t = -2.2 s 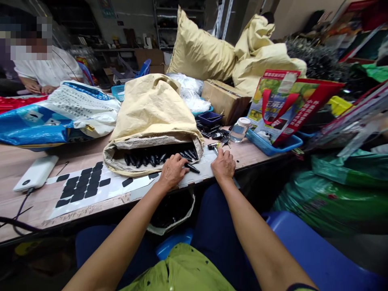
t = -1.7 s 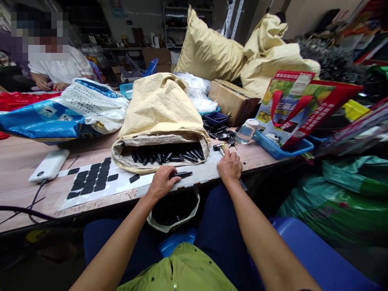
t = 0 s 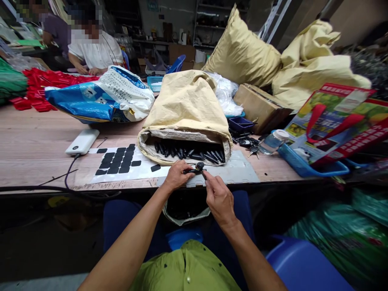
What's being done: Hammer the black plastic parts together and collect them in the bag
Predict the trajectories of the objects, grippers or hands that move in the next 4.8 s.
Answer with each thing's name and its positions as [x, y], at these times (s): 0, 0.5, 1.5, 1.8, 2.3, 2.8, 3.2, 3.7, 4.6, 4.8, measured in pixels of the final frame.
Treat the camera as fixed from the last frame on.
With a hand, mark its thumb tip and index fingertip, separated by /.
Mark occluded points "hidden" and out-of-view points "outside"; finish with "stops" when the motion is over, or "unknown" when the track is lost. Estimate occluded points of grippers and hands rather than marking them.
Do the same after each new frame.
small hammer with black handle: [207, 179] [223, 179] [238, 172] [238, 172] [238, 173] [239, 173] [239, 172] [218, 178] [228, 175] [237, 173]
black plastic part: [192, 171] [194, 171] [202, 203] hidden hidden hidden hidden hidden hidden hidden
black plastic part: hidden hidden hidden hidden [180, 154] [192, 172] [194, 173] [191, 172] stops
left hand: [193, 174]/[194, 171] [193, 174]/[193, 170] [197, 203]/[200, 198] [191, 209]/[191, 207] [183, 152]/[180, 155] [190, 175]/[189, 174] [197, 175]/[194, 172] [194, 175]/[194, 171] [191, 176]/[193, 171] [190, 174]/[192, 170]
right hand: [209, 182]/[203, 171] [222, 178]/[218, 170] [231, 164]/[229, 168] [231, 164]/[230, 168] [231, 164]/[230, 168] [231, 164]/[230, 168] [230, 174]/[228, 172] [216, 175]/[212, 173] [223, 171]/[220, 168] [226, 170]/[224, 169]

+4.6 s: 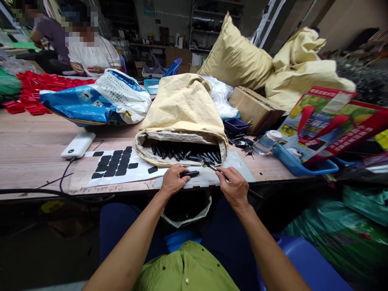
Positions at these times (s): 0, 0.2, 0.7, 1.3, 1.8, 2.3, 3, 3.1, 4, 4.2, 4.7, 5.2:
small hammer with black handle: [224, 175] [233, 173] stops
black plastic part: [189, 174] [189, 172] [190, 170] [190, 172] [190, 173] [191, 174] [194, 203] [194, 201] [194, 208] [195, 208] [191, 206] [191, 207]
left hand: [189, 177]/[190, 172] [187, 175]/[189, 171] [186, 171]/[189, 170] [186, 170]/[189, 172] [187, 169]/[188, 175] [189, 171]/[187, 179] [189, 198]/[188, 209] [189, 197]/[187, 209] [191, 209]/[194, 211] [190, 210]/[195, 213] [186, 209]/[189, 206] [185, 208]/[189, 205]
right hand: [220, 171]/[216, 168] [223, 171]/[221, 169] [225, 170]/[222, 168] [225, 170]/[223, 168] [225, 170]/[223, 168] [225, 171]/[223, 168] [225, 172]/[223, 167] [228, 172]/[227, 165] [197, 209]/[196, 210] [199, 210]/[198, 214] [195, 213]/[193, 205] [195, 208]/[196, 211]

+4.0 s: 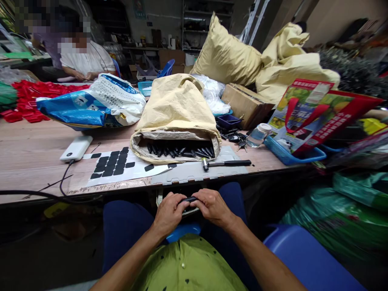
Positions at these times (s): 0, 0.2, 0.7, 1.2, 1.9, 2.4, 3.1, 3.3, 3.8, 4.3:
small hammer with black handle: [226, 163] [226, 163] [226, 163] [226, 163] [226, 164] [226, 163] [217, 171] [206, 174] [204, 173] [218, 169]
black plastic part: hidden hidden hidden hidden hidden [182, 151] [185, 167] [182, 168] stops
left hand: [186, 201]/[190, 203] [186, 202]/[190, 205] [182, 201]/[185, 198] [181, 201]/[185, 198] [185, 190]/[185, 187] [182, 152]/[181, 151] [183, 171]/[183, 166] [184, 171]/[184, 167] [183, 171]/[185, 167] [182, 169]/[181, 165]
right hand: [192, 201]/[191, 202] [193, 201]/[193, 205] [190, 204]/[188, 197] [190, 200]/[192, 203] [219, 162]/[219, 162] [218, 162]/[218, 163] [213, 169]/[211, 168] [201, 171]/[200, 171] [199, 170]/[198, 170] [212, 167]/[212, 166]

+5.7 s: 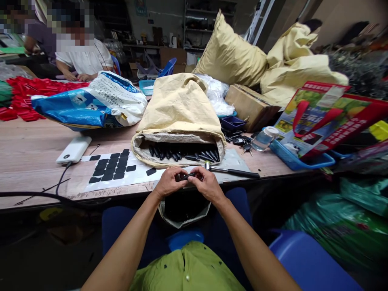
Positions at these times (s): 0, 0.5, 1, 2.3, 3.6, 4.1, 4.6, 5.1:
small hammer with black handle: [230, 171] [230, 171] [230, 171] [230, 172] [210, 175] [210, 177] [222, 173] [227, 172]
black plastic part: hidden hidden hidden [195, 158] [184, 173] stops
left hand: [189, 180]/[188, 177] [189, 182]/[190, 179] [187, 182]/[188, 180] [196, 155]/[196, 157] [186, 176]/[187, 172] [186, 176]/[188, 172] [184, 176]/[184, 171] [183, 176]/[183, 170]
right hand: [190, 178]/[190, 175] [191, 181]/[193, 184] [189, 181]/[191, 184] [220, 164]/[219, 168] [206, 172]/[202, 171] [202, 173]/[199, 171] [213, 170]/[211, 169] [201, 172]/[200, 167]

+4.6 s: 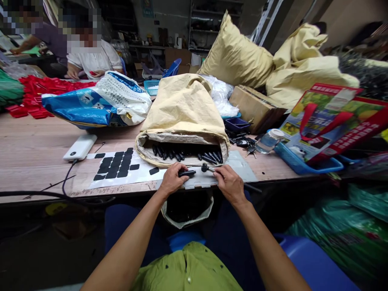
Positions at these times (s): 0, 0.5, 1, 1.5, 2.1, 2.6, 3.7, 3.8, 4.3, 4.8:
black plastic part: hidden hidden hidden hidden hidden hidden [163, 156] [162, 154] [180, 167] [194, 172]
left hand: [186, 176]/[187, 171] [186, 176]/[186, 171] [187, 176]/[188, 172] [188, 171]/[189, 174] [178, 162]/[188, 173] [191, 180]/[189, 176] [169, 156]/[167, 156] [167, 154]/[163, 155] [179, 169]/[178, 167] [192, 176]/[191, 171]
right hand: [216, 172]/[214, 170] [204, 173]/[203, 168] [191, 174]/[194, 177] [188, 178]/[191, 174] [190, 176]/[192, 176] [202, 179]/[199, 167] [218, 170]/[219, 171] [218, 170]/[219, 171] [217, 171]/[219, 171] [220, 167]/[220, 168]

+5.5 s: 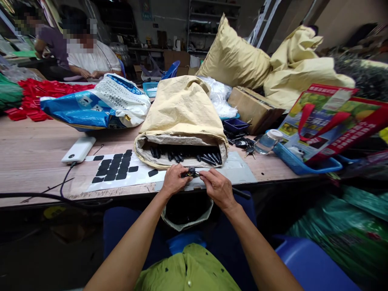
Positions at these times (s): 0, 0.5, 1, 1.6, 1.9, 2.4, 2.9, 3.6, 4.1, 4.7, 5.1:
small hammer with black handle: [213, 180] [223, 176] [230, 174] stops
black plastic part: [188, 174] [192, 174] [189, 173] [189, 174] [188, 176] [192, 175] [192, 174] [195, 178] [195, 187] [196, 192] hidden
left hand: [191, 177]/[191, 174] [190, 177]/[190, 173] [185, 176]/[187, 171] [188, 177]/[188, 172] [189, 178]/[189, 175] [188, 178]/[189, 174] [189, 174]/[190, 176] [190, 177]/[190, 181] [189, 186]/[189, 192] [191, 194]/[190, 198] [192, 207]/[191, 208]
right hand: [203, 176]/[199, 173] [214, 172]/[211, 169] [219, 172]/[216, 171] [190, 178]/[193, 174] [191, 178]/[194, 178] [193, 179]/[196, 175] [200, 177]/[201, 169] [216, 173]/[217, 171] stops

